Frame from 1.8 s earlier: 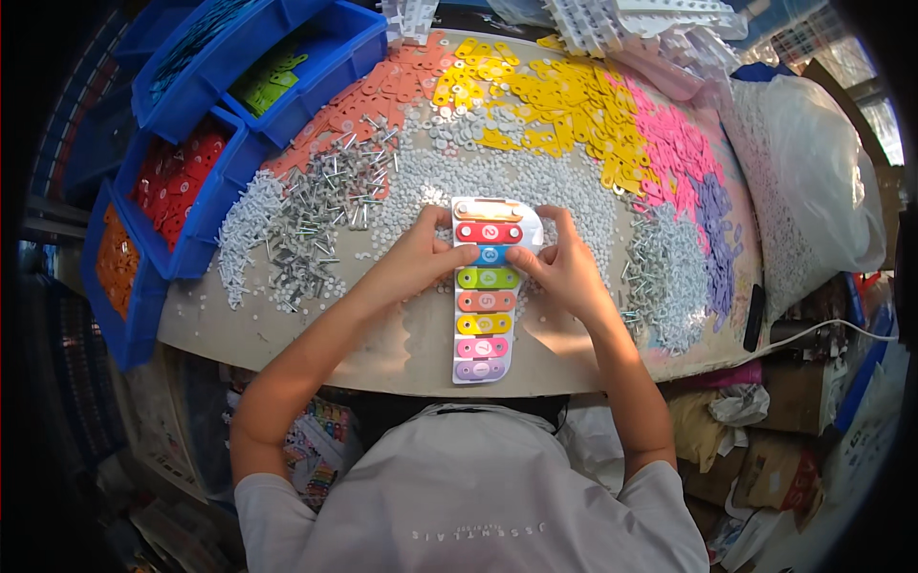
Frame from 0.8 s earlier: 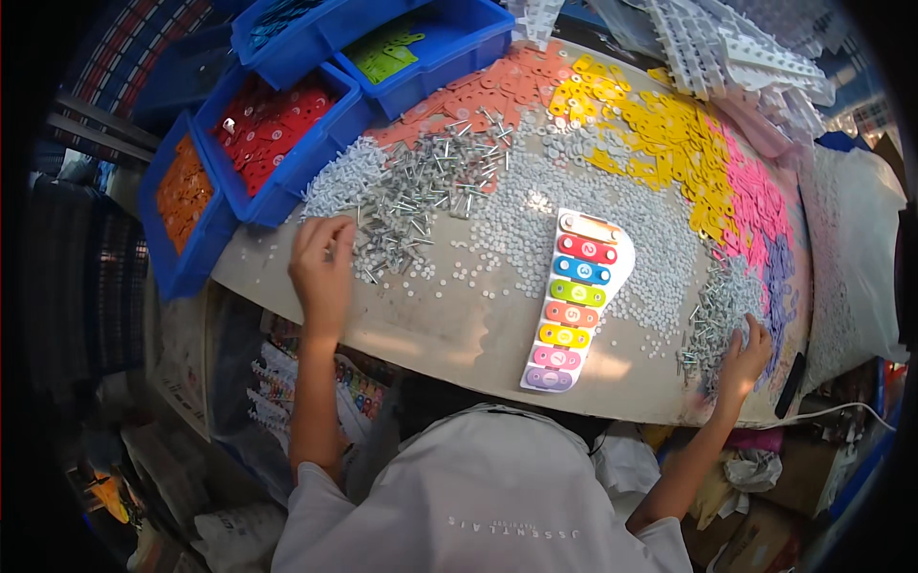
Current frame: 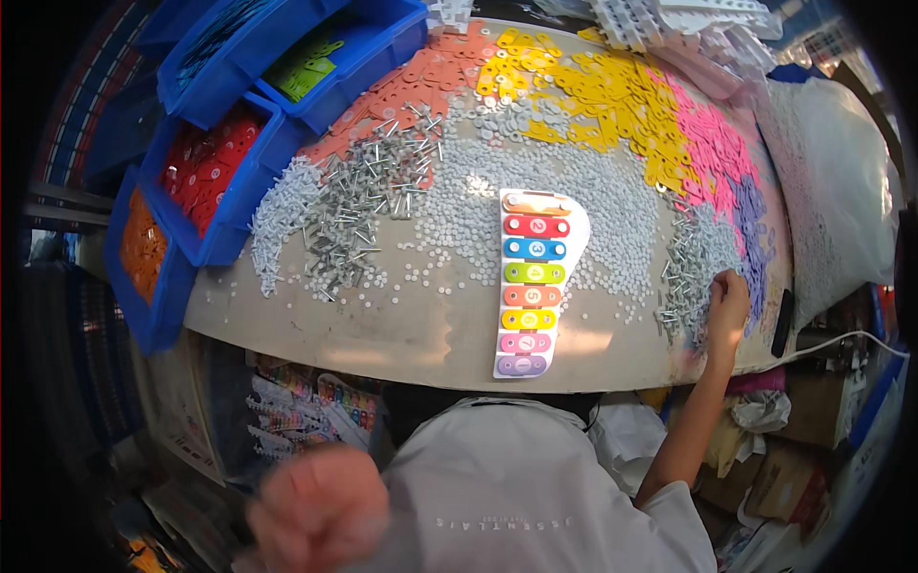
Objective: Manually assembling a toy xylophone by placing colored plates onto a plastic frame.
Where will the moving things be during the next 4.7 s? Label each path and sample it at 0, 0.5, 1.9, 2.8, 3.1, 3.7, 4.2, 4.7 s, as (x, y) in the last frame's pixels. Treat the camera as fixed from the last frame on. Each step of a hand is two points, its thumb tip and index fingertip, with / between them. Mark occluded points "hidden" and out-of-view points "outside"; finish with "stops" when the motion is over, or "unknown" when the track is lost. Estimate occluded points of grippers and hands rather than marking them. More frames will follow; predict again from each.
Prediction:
left hand: outside (473, 521)/(472, 508) (512, 266)/(494, 245) (519, 265)/(500, 256) (436, 278)/(434, 269) (282, 282)/(278, 276) (409, 287)/(404, 280) (510, 298)/(514, 294)
right hand: (718, 284)/(719, 282) (721, 288)/(723, 284) (561, 275)/(575, 280) (550, 264)/(555, 275) (707, 268)/(714, 258) (721, 281)/(724, 279) (600, 304)/(607, 299) (558, 309)/(559, 299)

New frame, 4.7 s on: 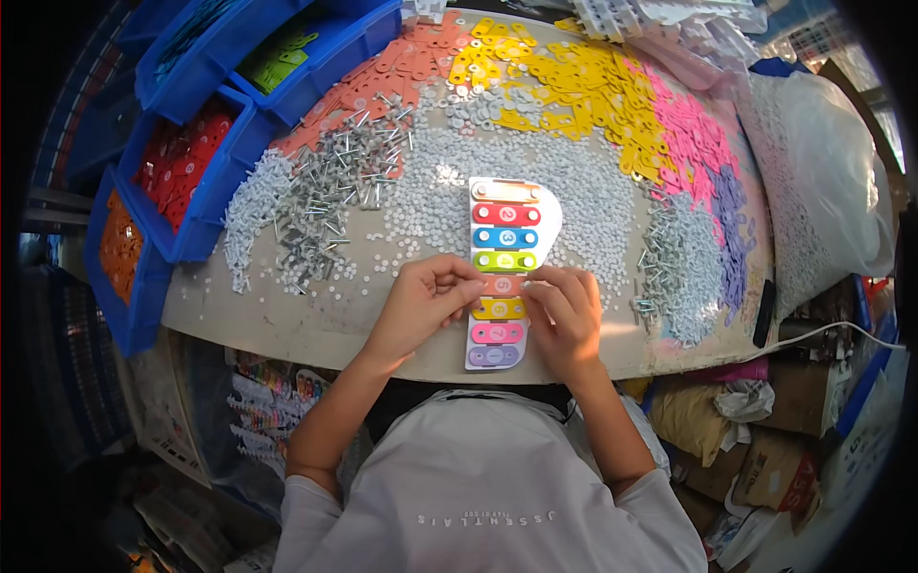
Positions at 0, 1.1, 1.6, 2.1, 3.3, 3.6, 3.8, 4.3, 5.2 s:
left hand: (480, 287)/(484, 284) (517, 286)/(493, 245) (333, 261)/(334, 254) (254, 274)/(248, 270) (478, 313)/(469, 291) (486, 307)/(466, 272) (487, 310)/(469, 279) (488, 311)/(472, 299) (371, 318)/(373, 318)
right hand: (530, 298)/(530, 288) (530, 281)/(534, 301) (666, 258)/(669, 257) (699, 267)/(701, 265) (546, 311)/(547, 311) (525, 310)/(530, 312) (520, 310)/(535, 315) (514, 309)/(531, 332) (681, 313)/(683, 309)

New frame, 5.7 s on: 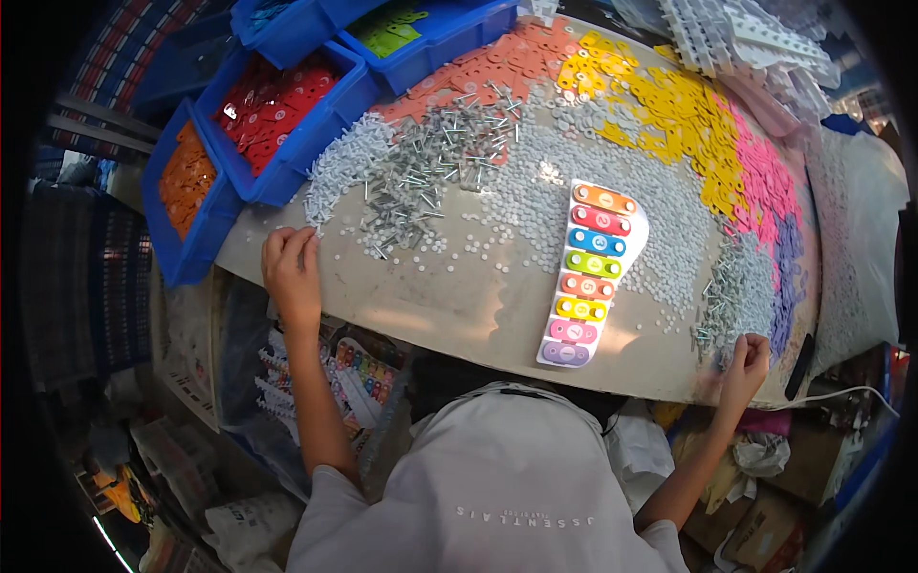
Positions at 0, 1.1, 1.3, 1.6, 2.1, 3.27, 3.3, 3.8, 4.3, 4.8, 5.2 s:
left hand: (312, 239)/(307, 231) (312, 219)/(306, 212) (383, 242)/(378, 234) (543, 334)/(545, 328) (550, 325)/(540, 300) (538, 300)/(536, 276) (538, 298)/(536, 275) (315, 236)/(309, 232) (430, 293)/(426, 281) (539, 361)/(545, 354) (544, 365)/(545, 349)
right hand: (741, 335)/(740, 340) (586, 342)/(591, 344) (586, 336)/(598, 328) (583, 333)/(592, 326) (576, 334)/(576, 341) (720, 341)/(722, 343) (722, 346)/(725, 349) (695, 329)/(693, 335) (591, 357)/(594, 361) (575, 356)/(595, 358) (578, 353)/(598, 350)

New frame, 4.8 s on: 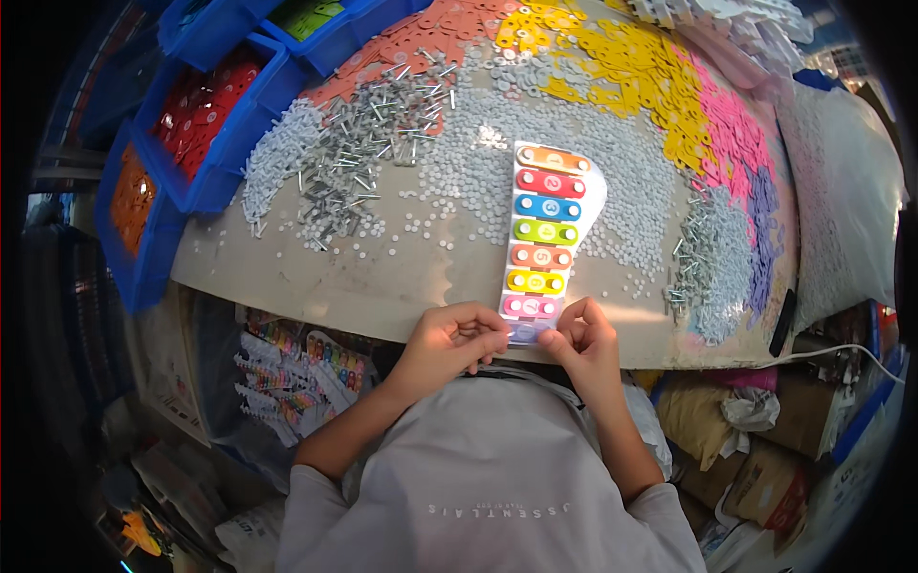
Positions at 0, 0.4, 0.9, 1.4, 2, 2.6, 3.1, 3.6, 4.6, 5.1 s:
toy xylophone with colored plates: (544, 245) (546, 242) (553, 240) (383, 267) (324, 381) (323, 421) (304, 420) (325, 415) (266, 428) hidden
left hand: (500, 341)/(507, 332) (507, 344)/(506, 327) (531, 325)/(517, 262) (447, 379)/(383, 286) (325, 384)/(325, 372) (310, 450)/(324, 445) (275, 386)/(282, 390) (341, 414)/(322, 418) (302, 357)/(289, 352) (451, 301)/(456, 287)
right hand: (540, 332)/(563, 331) (543, 328)/(565, 322) (552, 320)/(551, 310) (464, 386)/(469, 376) (480, 286)/(482, 280) (471, 280)/(473, 277) (475, 280)/(476, 278) (495, 260)/(500, 255) (487, 270)/(486, 266) (607, 161)/(616, 143)

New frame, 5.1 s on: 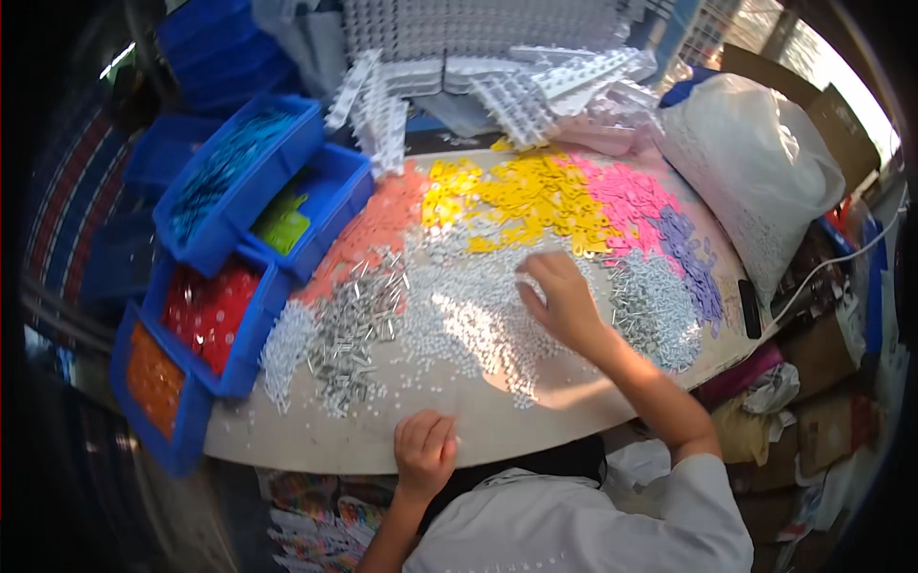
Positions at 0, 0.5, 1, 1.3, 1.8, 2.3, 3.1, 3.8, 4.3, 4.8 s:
white plastic xylophone frame: (512, 106) (512, 106) (491, 120) (492, 121) (490, 296) (502, 361) stops
white plastic xylophone frame: (581, 76) (573, 79) (560, 136) stops
left hand: (451, 430)/(450, 419) (425, 421)/(424, 416) (426, 421)/(425, 417) (425, 416)/(426, 412) (452, 346)/(451, 324) (488, 401)/(482, 392) (379, 321)/(378, 317) (399, 325)/(399, 314) (477, 301)/(476, 295) (457, 310)/(454, 303)
right hand: (524, 287)/(524, 271) (509, 147)/(517, 120) (478, 185)/(468, 171) (498, 166)/(494, 152) (504, 420)/(495, 408) (609, 325)/(612, 315) (610, 312)/(614, 310) (495, 325)/(493, 316) (603, 312)/(601, 297) (620, 317)/(618, 311)

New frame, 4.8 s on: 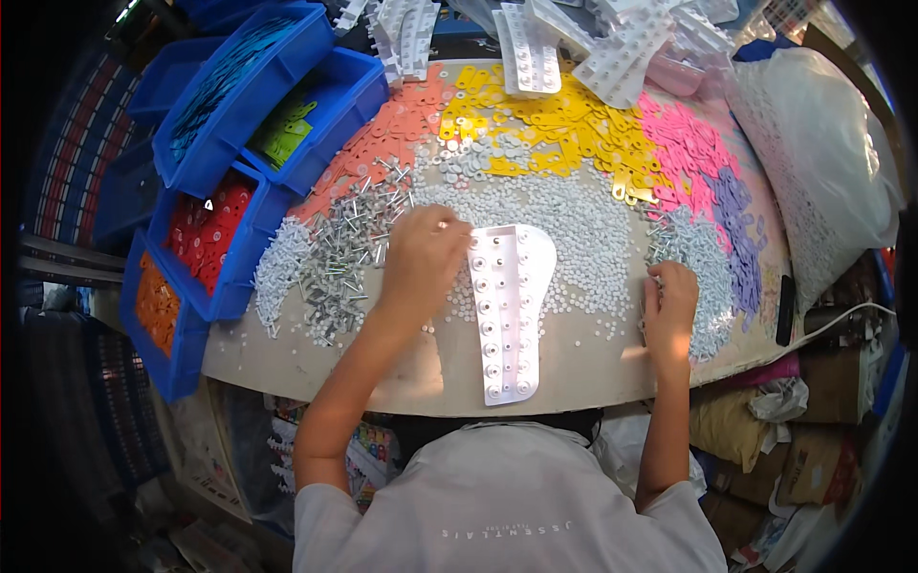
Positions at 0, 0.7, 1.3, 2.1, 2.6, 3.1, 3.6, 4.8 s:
left hand: (467, 241)/(464, 233) (393, 257)/(391, 251) (477, 300)/(482, 290) (510, 298)/(508, 290) (503, 305)/(501, 298) (381, 263)/(380, 249) (396, 271)/(392, 258) (499, 347)/(507, 335)
right hand: (653, 281)/(653, 274) (513, 284)/(515, 275) (647, 313)/(654, 305) (593, 317)/(594, 312) (528, 331)/(534, 316) (520, 335)/(517, 327) (533, 340)/(525, 324) (562, 357)/(565, 347)

